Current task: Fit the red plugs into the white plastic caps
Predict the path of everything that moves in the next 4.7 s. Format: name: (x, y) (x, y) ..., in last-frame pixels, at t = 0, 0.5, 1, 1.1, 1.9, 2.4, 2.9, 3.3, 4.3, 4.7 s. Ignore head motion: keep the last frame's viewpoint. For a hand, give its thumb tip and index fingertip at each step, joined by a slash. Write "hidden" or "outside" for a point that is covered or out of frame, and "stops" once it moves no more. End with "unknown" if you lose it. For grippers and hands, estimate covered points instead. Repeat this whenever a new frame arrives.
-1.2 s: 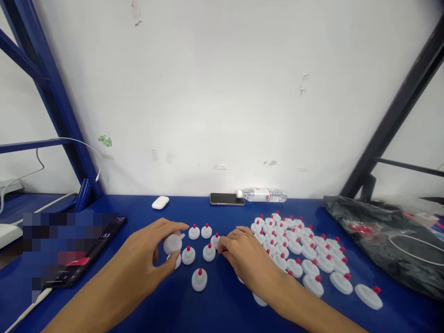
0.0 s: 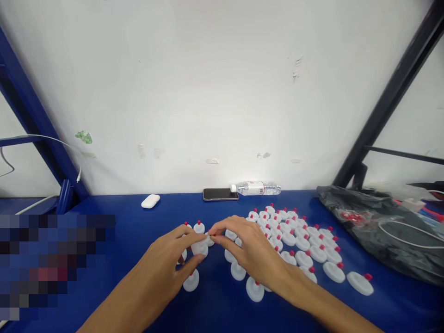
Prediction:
white plastic cap with red plug: (200, 247) (200, 245) (203, 244) (203, 244) (204, 246) (214, 246) (221, 248) (220, 253) (228, 237) (228, 242)
left hand: (202, 250)/(212, 242) (205, 249)/(209, 231) (213, 248)/(219, 234) (212, 250)/(218, 233) (223, 248)/(205, 237) (229, 252)/(207, 230) (240, 254)/(207, 242) (243, 265)/(203, 245) (220, 222)/(212, 243) (216, 232)/(212, 264)
right hand: (214, 236)/(209, 238) (216, 242)/(207, 240) (221, 243)/(207, 237) (223, 245)/(208, 235) (212, 254)/(214, 245) (223, 248)/(224, 249) (229, 246)/(233, 253) (232, 251)/(229, 262) (226, 243)/(224, 226) (226, 252)/(222, 228)

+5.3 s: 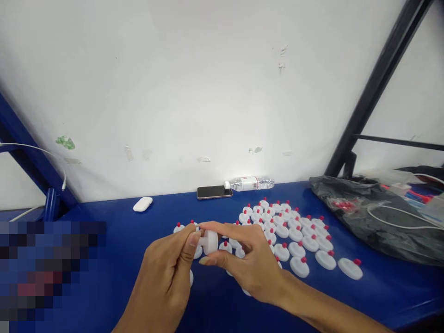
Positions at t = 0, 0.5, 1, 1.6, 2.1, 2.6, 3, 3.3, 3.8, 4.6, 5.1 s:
white plastic cap with red plug: (210, 241) (213, 260) (213, 271) (212, 274) (212, 274) (212, 274) (217, 274) hidden hidden hidden hidden
white plastic cap with red plug: (350, 268) (350, 268) (350, 268) (342, 279) (336, 293) stops
white plastic cap with red plug: hidden (247, 285) (247, 285) (247, 285) (247, 285) (247, 285) (247, 285) (255, 299) (251, 299) stops
white plastic cap with red plug: hidden (260, 274) (260, 274) (260, 274) (262, 283) (270, 297) stops
white plastic cap with red plug: hidden (272, 268) (272, 268) (272, 268) (275, 278) (292, 295) stops
white plastic cap with red plug: (300, 266) (300, 266) (300, 266) (300, 274) (302, 278) (312, 288) stops
white plastic cap with red plug: (326, 260) (326, 260) (326, 260) (321, 265) (316, 274) stops
white plastic cap with red plug: hidden hidden (154, 264) (154, 264) (154, 264) (175, 256) hidden hidden hidden hidden hidden
white plastic cap with red plug: (179, 229) (179, 229) (179, 229) (179, 229) (179, 229) (179, 229) (203, 219) (223, 210) hidden hidden hidden
white plastic cap with red plug: hidden (192, 228) (192, 228) (192, 228) (192, 228) (192, 228) (211, 220) hidden hidden hidden hidden
white plastic cap with red plug: hidden hidden hidden (194, 251) (194, 251) (194, 251) (211, 245) hidden hidden hidden hidden
white plastic cap with red plug: hidden (201, 237) (201, 237) (201, 237) (201, 237) (201, 237) (212, 231) hidden hidden hidden hidden
left hand: (202, 237)/(198, 264) (207, 250)/(200, 278) (211, 258)/(209, 272) (180, 230)/(184, 227) (175, 231)/(175, 219) (174, 240)/(169, 225) (221, 235)/(211, 216) (236, 221)/(227, 206) (223, 209)/(219, 198) (206, 207)/(204, 196) (213, 218)/(212, 208)
right hand: (198, 260)/(193, 230) (247, 232)/(236, 196) unknown

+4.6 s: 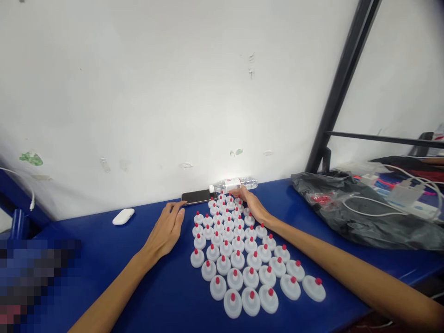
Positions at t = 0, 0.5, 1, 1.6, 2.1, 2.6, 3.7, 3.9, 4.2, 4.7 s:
white plastic cap: (198, 218) (198, 218) (198, 218) (198, 218) (198, 218) (198, 219) (192, 220) (193, 221) (187, 223) (188, 223)
left hand: (188, 214)/(186, 203) (196, 224)/(196, 214) (196, 225)/(195, 214) (195, 225)/(195, 214) (195, 225)/(195, 214) (199, 227)/(201, 215) (194, 220)/(191, 215) stops

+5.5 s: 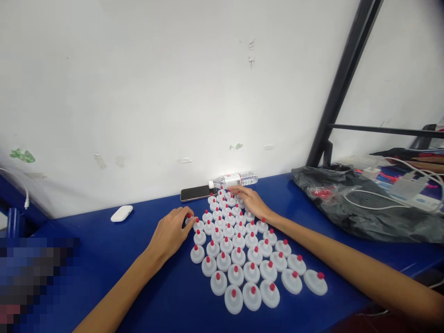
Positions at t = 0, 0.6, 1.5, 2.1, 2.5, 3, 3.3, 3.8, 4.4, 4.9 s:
white plastic cap: (188, 220) (187, 221) (186, 224) (186, 225) (188, 223) (174, 218) hidden hidden hidden hidden

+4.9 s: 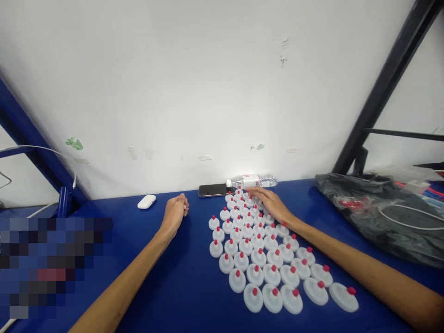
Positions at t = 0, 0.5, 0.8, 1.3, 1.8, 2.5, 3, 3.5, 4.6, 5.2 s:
white plastic cap: hidden hidden (187, 206) (184, 200) (188, 208) (192, 219) stops
white plastic cap: (214, 223) (214, 223) (214, 223) (214, 223) (214, 223) (195, 197) (191, 201) hidden (187, 206) (186, 209)
small red plug: hidden hidden (190, 204) (207, 215) stops
left hand: (193, 195)/(191, 195) (199, 199)/(195, 196) (197, 204)/(193, 201) (196, 202)/(192, 198) (209, 212)/(207, 206) (202, 194)/(202, 192) (200, 194)/(199, 193) (195, 193)/(193, 190) (192, 201)/(189, 198) (215, 209)/(214, 200)
right hand: (249, 194)/(247, 191) (249, 192)/(246, 191) (254, 193)/(245, 192) (252, 191)/(246, 191) (250, 192)/(246, 192) (257, 186)/(254, 185) (260, 185)/(259, 183) (260, 186)/(258, 183) (258, 193)/(260, 196) (265, 180)/(260, 185)

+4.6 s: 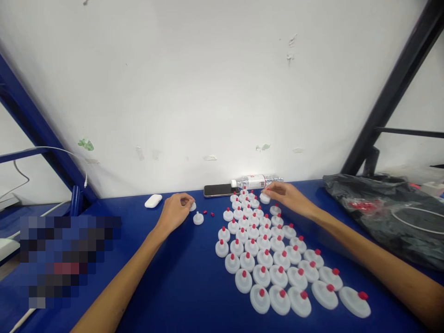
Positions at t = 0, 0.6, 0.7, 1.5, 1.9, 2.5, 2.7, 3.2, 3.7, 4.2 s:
white plastic cap: (228, 215) (228, 215) (228, 215) (201, 194) (196, 198) (194, 205) hidden hidden hidden hidden
small red plug: hidden (269, 187) hidden hidden hidden hidden hidden hidden hidden (206, 202)
left hand: (197, 200)/(194, 198) (220, 209)/(219, 200) (224, 211)/(223, 202) (206, 187)/(207, 187) (198, 185)/(203, 186) (205, 192)/(204, 192) (206, 195)/(202, 193) (204, 205)/(199, 201) (202, 206)/(198, 201) (200, 203)/(196, 197)
right hand: (263, 194)/(265, 197) (271, 180)/(265, 186) (269, 183)/(264, 184) (268, 186)/(269, 199) (264, 190)/(274, 203) (262, 192)/(266, 206) (264, 191)/(267, 205) (256, 199)/(265, 211) (222, 200)/(230, 210) (217, 213)/(222, 209)

